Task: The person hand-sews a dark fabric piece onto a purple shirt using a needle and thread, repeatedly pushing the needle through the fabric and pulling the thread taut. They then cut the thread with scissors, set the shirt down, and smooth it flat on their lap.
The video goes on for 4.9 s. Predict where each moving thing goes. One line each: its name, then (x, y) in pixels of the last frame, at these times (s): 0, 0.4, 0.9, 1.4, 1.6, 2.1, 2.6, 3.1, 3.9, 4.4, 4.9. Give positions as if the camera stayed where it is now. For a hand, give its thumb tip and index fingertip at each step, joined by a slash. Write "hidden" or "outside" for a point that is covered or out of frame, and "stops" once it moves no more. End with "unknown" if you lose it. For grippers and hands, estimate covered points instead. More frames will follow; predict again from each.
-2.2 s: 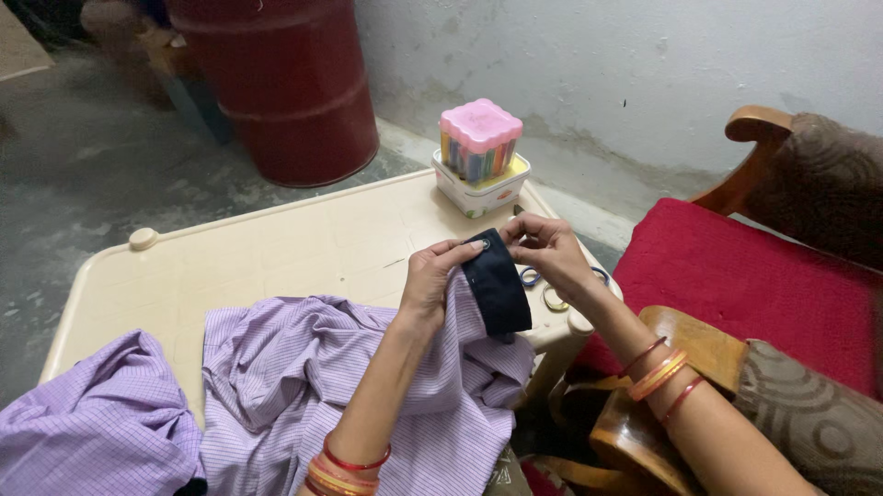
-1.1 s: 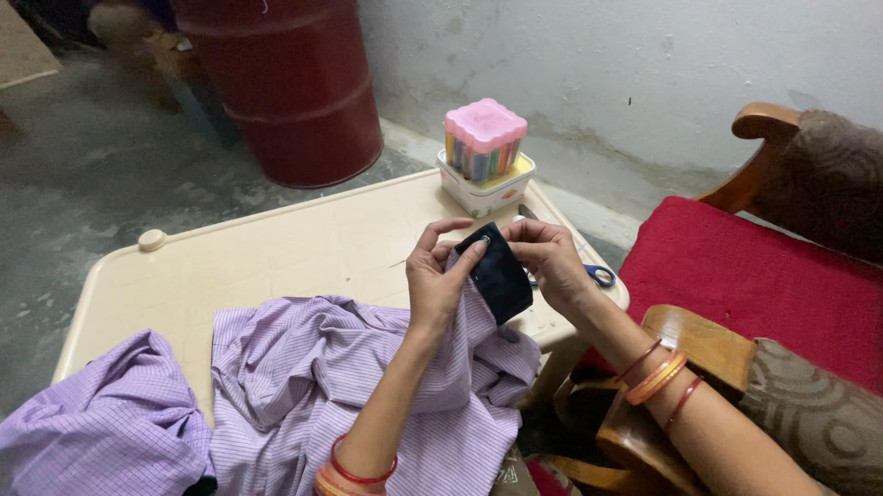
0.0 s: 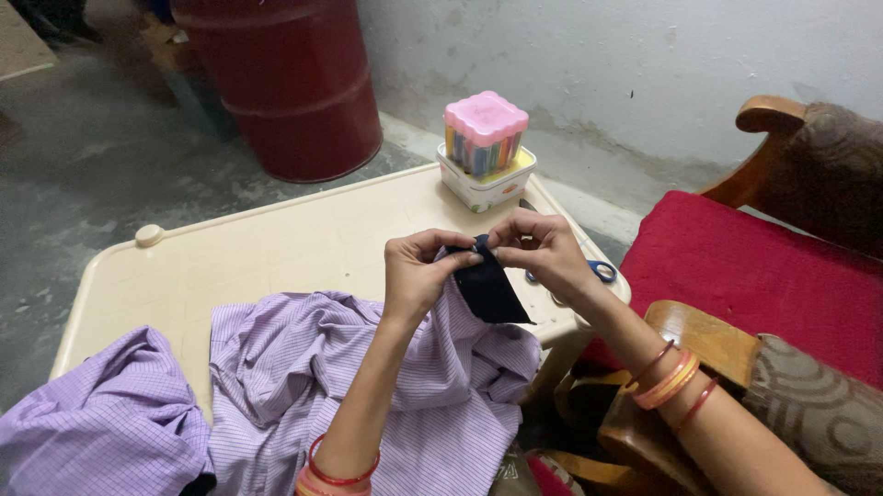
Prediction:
left hand: (474, 256)/(472, 241) (472, 260)/(470, 245) (480, 256)/(476, 239) (484, 248)/(473, 212) (485, 251)/(455, 203) (489, 252)/(458, 206) (489, 252)/(469, 214) (477, 258)/(464, 220) (467, 263)/(462, 248) (479, 260)/(476, 245) (464, 261)/(461, 246)
right hand: (499, 256)/(495, 244) (496, 255)/(499, 248) (496, 251)/(495, 237) (493, 236)/(489, 214) (491, 246)/(487, 232) (497, 239)/(505, 232) (495, 235)/(495, 220) (502, 228)/(500, 226) (493, 252)/(488, 244) (500, 260)/(499, 259) (509, 243)/(507, 246)

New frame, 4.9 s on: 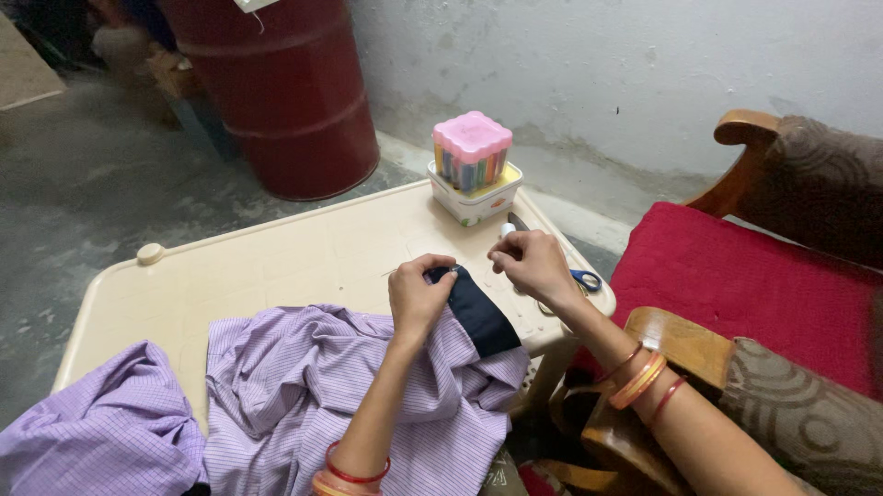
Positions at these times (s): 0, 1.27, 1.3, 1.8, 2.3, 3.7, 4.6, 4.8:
purple striped shirt with dark cuff: (352, 387) (354, 386) (354, 386) (352, 388) (352, 388) (340, 395) (338, 408) (337, 407)
sewing needle with white thread: (490, 256) (471, 268) (471, 268) (468, 274) (472, 274) (461, 282) (477, 255) (468, 260)
left hand: (453, 273)/(450, 258) (467, 269)/(466, 255) (467, 269)/(466, 253) (462, 269)/(458, 256) (467, 276)/(467, 266) (455, 289)/(457, 283) (442, 288)/(443, 285) (442, 287)/(444, 283)
right hand: (495, 255)/(494, 258) (476, 274)/(480, 266) (477, 272)/(480, 265) (472, 281)/(476, 267) (478, 277)/(480, 275) (464, 286)/(468, 282) (484, 252)/(472, 247) (476, 259)/(469, 255)

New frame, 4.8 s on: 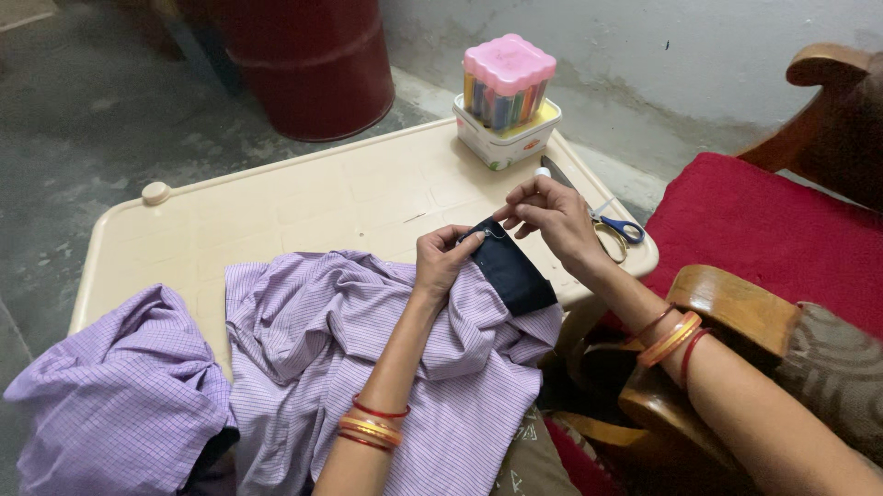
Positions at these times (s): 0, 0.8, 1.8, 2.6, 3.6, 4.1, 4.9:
sewing needle with white thread: (512, 207) (498, 235) (488, 237) (510, 233) (517, 219) (537, 194) (511, 239)
right hand: (521, 205)/(513, 201) (508, 235)/(504, 227) (498, 237)/(499, 236) (502, 236)/(499, 230) (521, 219)/(523, 208) (544, 196)/(539, 205) (511, 248)/(496, 240)

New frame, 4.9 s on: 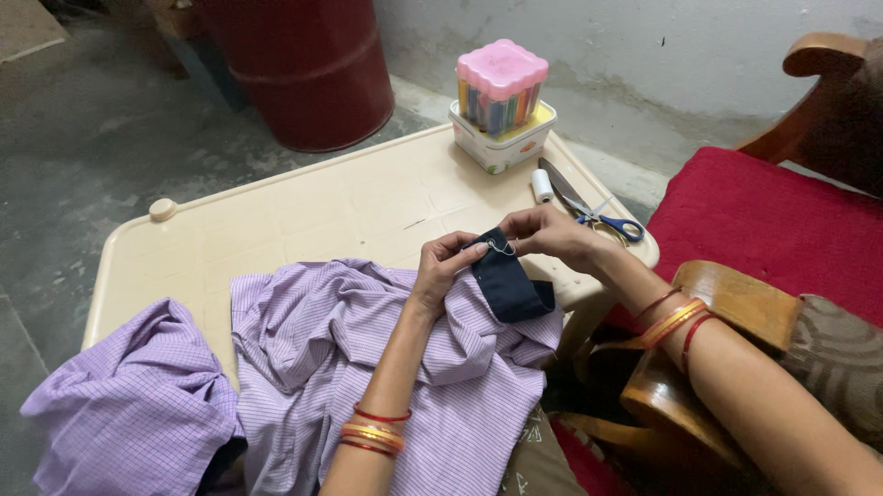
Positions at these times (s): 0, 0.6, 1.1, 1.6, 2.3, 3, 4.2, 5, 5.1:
sewing needle with white thread: (508, 241) (525, 222) (537, 218) (564, 191) (495, 230) (500, 232) (495, 197) (479, 242) (478, 244)
left hand: (482, 249)/(486, 244) (484, 250)/(488, 245) (485, 250)/(488, 246) (475, 246)/(481, 239) (469, 236)/(463, 227) (466, 248)/(469, 239) stops
right hand: (508, 250)/(493, 243) (529, 224)/(528, 223) (539, 217)/(542, 216) (571, 190)/(577, 195) (498, 235)/(505, 226) (503, 230)/(490, 217) (493, 219)/(488, 212) (486, 242)/(484, 233) (488, 247)/(485, 238)

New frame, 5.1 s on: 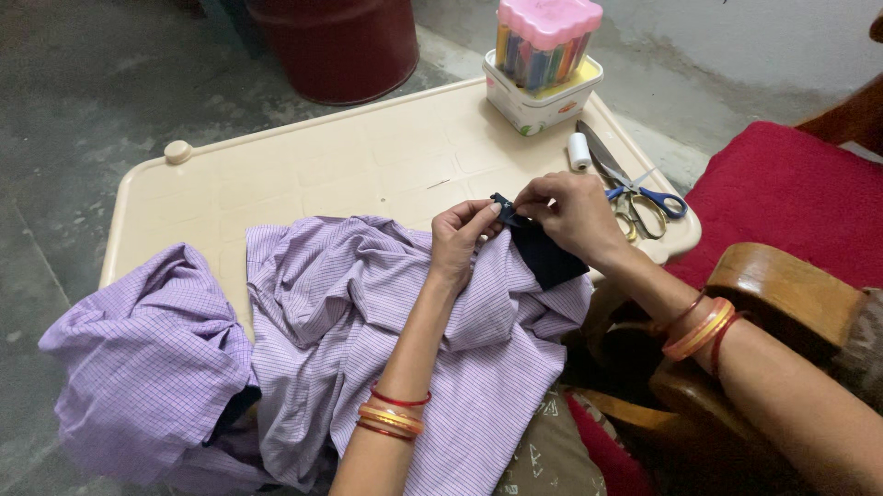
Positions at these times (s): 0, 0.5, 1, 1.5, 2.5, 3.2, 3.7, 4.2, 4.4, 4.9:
right hand: (524, 211)/(521, 200) (530, 208)/(522, 197) (528, 213)/(523, 201) (526, 215)/(522, 204) (521, 214)/(522, 201) (522, 211)/(516, 199) (518, 209)/(518, 192) (513, 212)/(509, 191) (518, 208)/(512, 193) (514, 194)/(518, 191)

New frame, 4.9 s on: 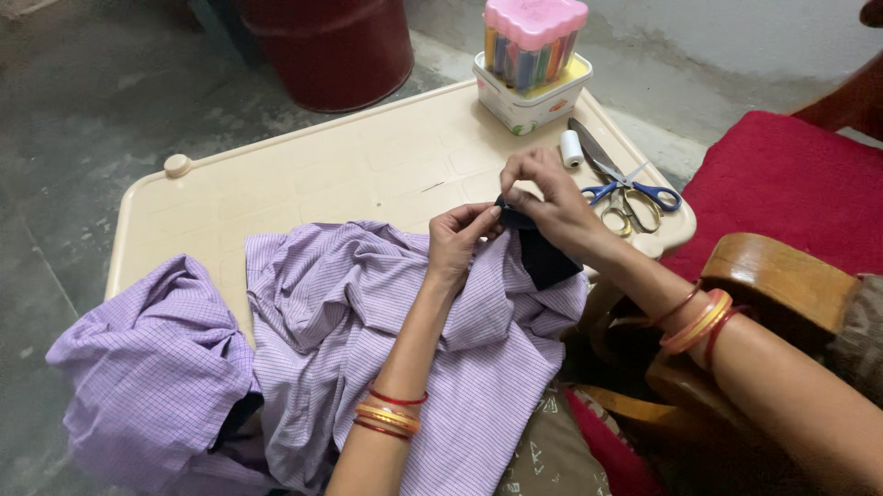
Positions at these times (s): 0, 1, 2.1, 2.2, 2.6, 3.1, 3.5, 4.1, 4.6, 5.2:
sewing needle with white thread: (504, 196) (527, 189) (520, 201) (519, 199) (541, 159) (560, 184) (517, 205) (528, 191) (533, 192) (538, 174)
right hand: (505, 194)/(509, 191) (531, 188)/(530, 190) (519, 203)/(519, 193) (522, 200)/(515, 193) (551, 155)/(544, 152) (573, 192)/(566, 188) (527, 209)/(531, 198) (533, 193)/(541, 192) (539, 184)/(548, 183) (544, 171)/(536, 163)

